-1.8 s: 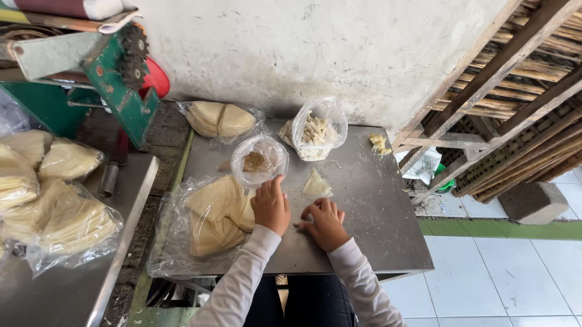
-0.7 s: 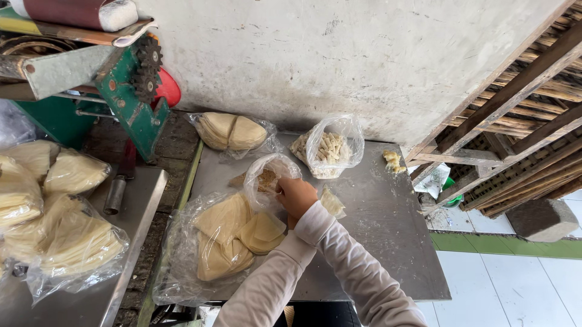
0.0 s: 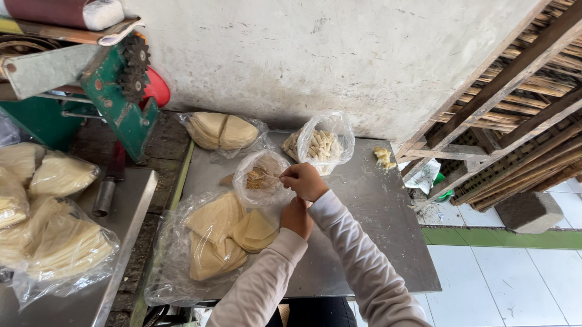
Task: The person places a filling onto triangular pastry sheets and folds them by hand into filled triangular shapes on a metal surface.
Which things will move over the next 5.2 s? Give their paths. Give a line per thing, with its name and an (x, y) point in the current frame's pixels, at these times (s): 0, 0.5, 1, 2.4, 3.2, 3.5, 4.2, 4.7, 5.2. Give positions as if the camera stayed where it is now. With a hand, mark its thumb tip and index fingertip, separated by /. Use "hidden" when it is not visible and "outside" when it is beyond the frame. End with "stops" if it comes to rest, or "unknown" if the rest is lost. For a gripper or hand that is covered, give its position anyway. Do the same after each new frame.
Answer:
small clear plastic spoon: (271, 178) (331, 191) (335, 209) hidden hidden hidden hidden hidden hidden
left hand: (309, 208)/(304, 192) (309, 211)/(304, 188) (313, 208)/(307, 187) (319, 211)/(311, 190) (317, 209)/(318, 191) (318, 210)/(318, 192) (316, 213)/(321, 196) (315, 218)/(322, 202) (323, 212)/(321, 196)
right hand: (283, 179)/(282, 179) (348, 197)/(344, 195) (353, 215)/(351, 211) (334, 216)/(340, 212) (328, 216)/(338, 211) (330, 212)/(335, 208) (324, 216)/(324, 211) (325, 211)/(324, 208) (323, 207)/(324, 205)

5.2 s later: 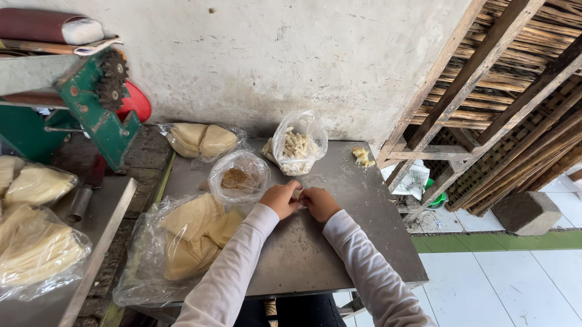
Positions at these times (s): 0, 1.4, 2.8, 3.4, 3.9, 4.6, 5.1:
thin triangular pastry sheet: (298, 196) (300, 194) (300, 195) (299, 197) (299, 198) (298, 191) (295, 146)
left hand: (299, 205)/(297, 190) (301, 199)/(293, 187) (297, 197)/(294, 184) (296, 200)/(292, 188) (298, 199)/(296, 191) (295, 193)/(291, 180) (295, 204)/(284, 192)
right hand: (301, 202)/(302, 201) (305, 197)/(308, 197) (302, 197)/(305, 194) (303, 199)/(306, 195) (305, 201)/(305, 199) (298, 196)/(300, 190) (294, 146)/(302, 136)

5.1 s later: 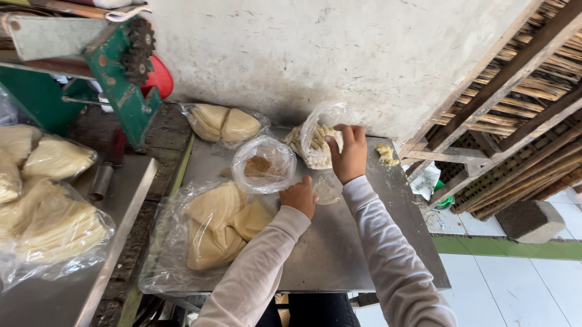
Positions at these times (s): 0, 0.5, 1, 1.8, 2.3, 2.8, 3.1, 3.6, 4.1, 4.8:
small clear plastic spoon: hidden hidden (266, 174) (303, 163) (337, 194) (339, 196) (331, 171) hidden hidden hidden
left hand: (316, 198)/(306, 185) (318, 208)/(314, 196) (314, 198)/(310, 190) (312, 197)/(309, 182) (312, 194)/(308, 176) (314, 191)/(311, 176) (311, 192)/(311, 176) (319, 196)/(314, 178) (322, 193)/(318, 176) (318, 198)/(327, 179)
right hand: (328, 139)/(338, 129) (275, 180)/(272, 176) (275, 175)/(276, 172) (328, 163)/(322, 165) (355, 197)/(352, 195) (369, 201)/(357, 194) (351, 179)/(348, 173) (333, 160)/(334, 160) (338, 200)/(342, 196) (332, 199)/(327, 195)

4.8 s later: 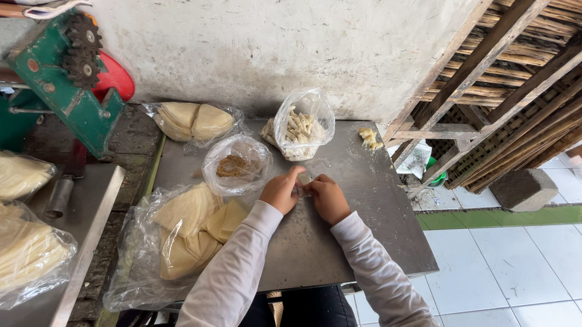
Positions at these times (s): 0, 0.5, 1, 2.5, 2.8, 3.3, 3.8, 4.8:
thin triangular pastry sheet: (305, 183) (302, 180) (302, 182) (302, 176) (301, 177) (300, 174) (299, 169) (300, 163)
left hand: (296, 191)/(303, 171) (299, 184)/(300, 169) (297, 185)/(295, 169) (296, 179)/(296, 166) (298, 179)/(297, 170) (297, 181)/(295, 170) (294, 170)/(295, 165) (287, 177)/(296, 162)
right hand: (310, 192)/(304, 187) (305, 191)/(303, 186) (304, 185)/(309, 179) (302, 178)/(304, 176) (306, 181)/(306, 178) (304, 178)/(305, 174) (303, 170)/(306, 167) (314, 168)/(303, 163)

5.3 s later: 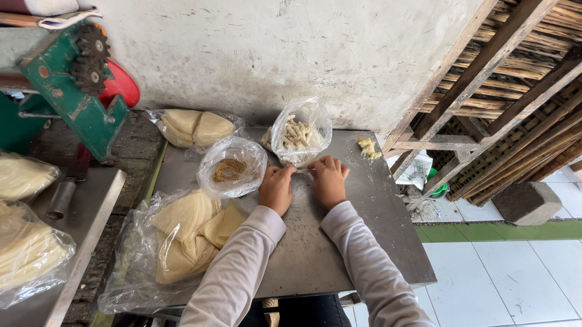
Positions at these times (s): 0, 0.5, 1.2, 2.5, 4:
thin triangular pastry sheet: (303, 169) (318, 155) (310, 149) hidden hidden
small stack of triangular pastry sheets: (225, 224) (225, 224) (244, 231) (280, 200) (278, 200)
thin triangular pastry sheet: hidden hidden hidden (287, 186) (305, 184)
left hand: (287, 181)/(294, 171) (287, 199)/(287, 189) (226, 217)/(224, 215) (279, 186)/(281, 186) (276, 196)/(278, 186)
right hand: (313, 171)/(310, 168) (321, 159)/(319, 153) (309, 149)/(312, 147) (291, 206)/(287, 190) (299, 199)/(296, 194)

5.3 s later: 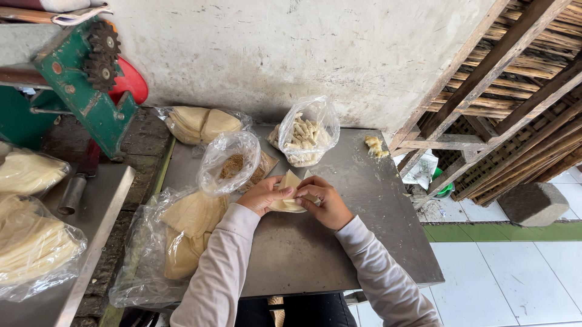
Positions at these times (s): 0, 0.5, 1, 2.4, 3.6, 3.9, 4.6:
small stack of triangular pastry sheets: (287, 194) (296, 199) (282, 187) (293, 206) (295, 207) (294, 207) (292, 201)
thin triangular pastry sheet: (293, 186) (308, 183) (310, 186) hidden hidden hidden hidden
left hand: (289, 187)/(292, 180) (295, 202)/(292, 178) (280, 184)/(277, 169) (288, 203)/(293, 182) (290, 204)/(293, 183) (290, 204)/(293, 183) (287, 200)/(290, 178)
right hand: (297, 203)/(296, 196) (316, 181)/(314, 176) (315, 187)/(312, 183) (321, 184)/(320, 182) (319, 187)/(321, 186) (317, 189)/(319, 189) (315, 201)/(310, 197)

